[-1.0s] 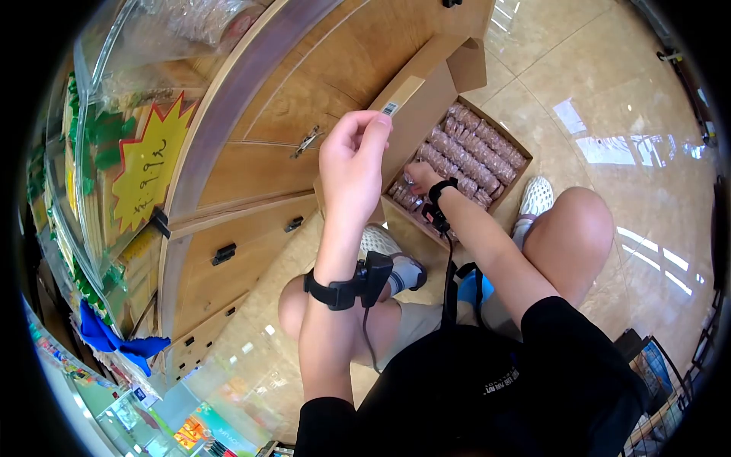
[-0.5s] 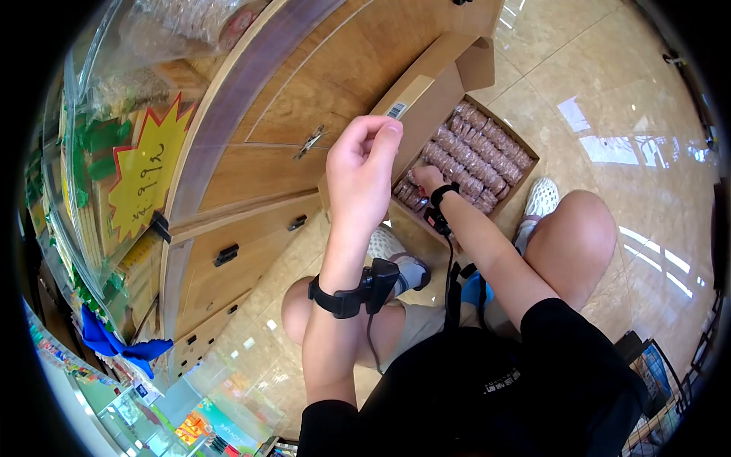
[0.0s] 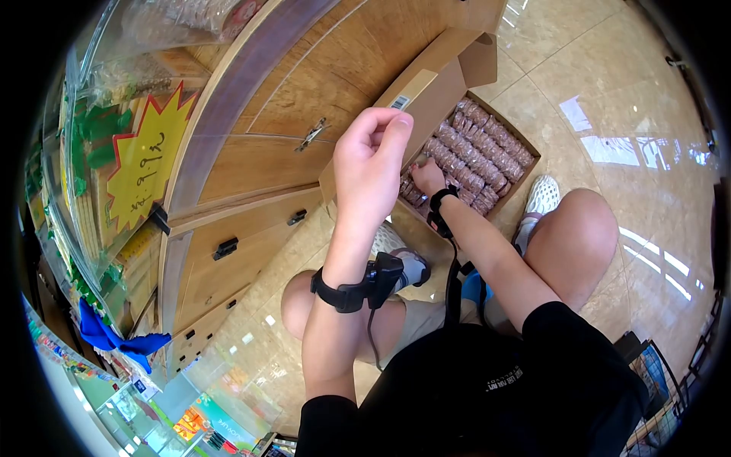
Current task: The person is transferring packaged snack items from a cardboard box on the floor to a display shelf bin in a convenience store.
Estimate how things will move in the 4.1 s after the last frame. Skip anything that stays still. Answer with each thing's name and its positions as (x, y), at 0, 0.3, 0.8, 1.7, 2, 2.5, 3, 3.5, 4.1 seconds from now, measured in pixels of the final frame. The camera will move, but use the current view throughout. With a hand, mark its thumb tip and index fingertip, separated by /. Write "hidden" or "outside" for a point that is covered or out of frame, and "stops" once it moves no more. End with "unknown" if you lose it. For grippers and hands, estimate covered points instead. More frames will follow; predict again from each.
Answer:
small round wrapped snack with red label: hidden hidden (430, 165) (452, 102) (436, 76) (416, 82) (424, 114) (440, 126) (466, 77)
left hand: (404, 119)/(411, 119) (408, 119)/(410, 121) (418, 98)/(424, 96) (410, 97)/(408, 95) (420, 94)/(422, 88) (389, 91)/(404, 88) (405, 99)/(419, 90) (413, 92)/(438, 91) (359, 69)/(379, 59)
right hand: (416, 165)/(425, 166) (413, 171)/(413, 169) (427, 175)/(427, 169) (483, 108)/(464, 101) (501, 99)/(463, 84) (499, 111)/(482, 90) (498, 120)/(474, 74) (492, 137)/(466, 112) (492, 87)/(485, 63)

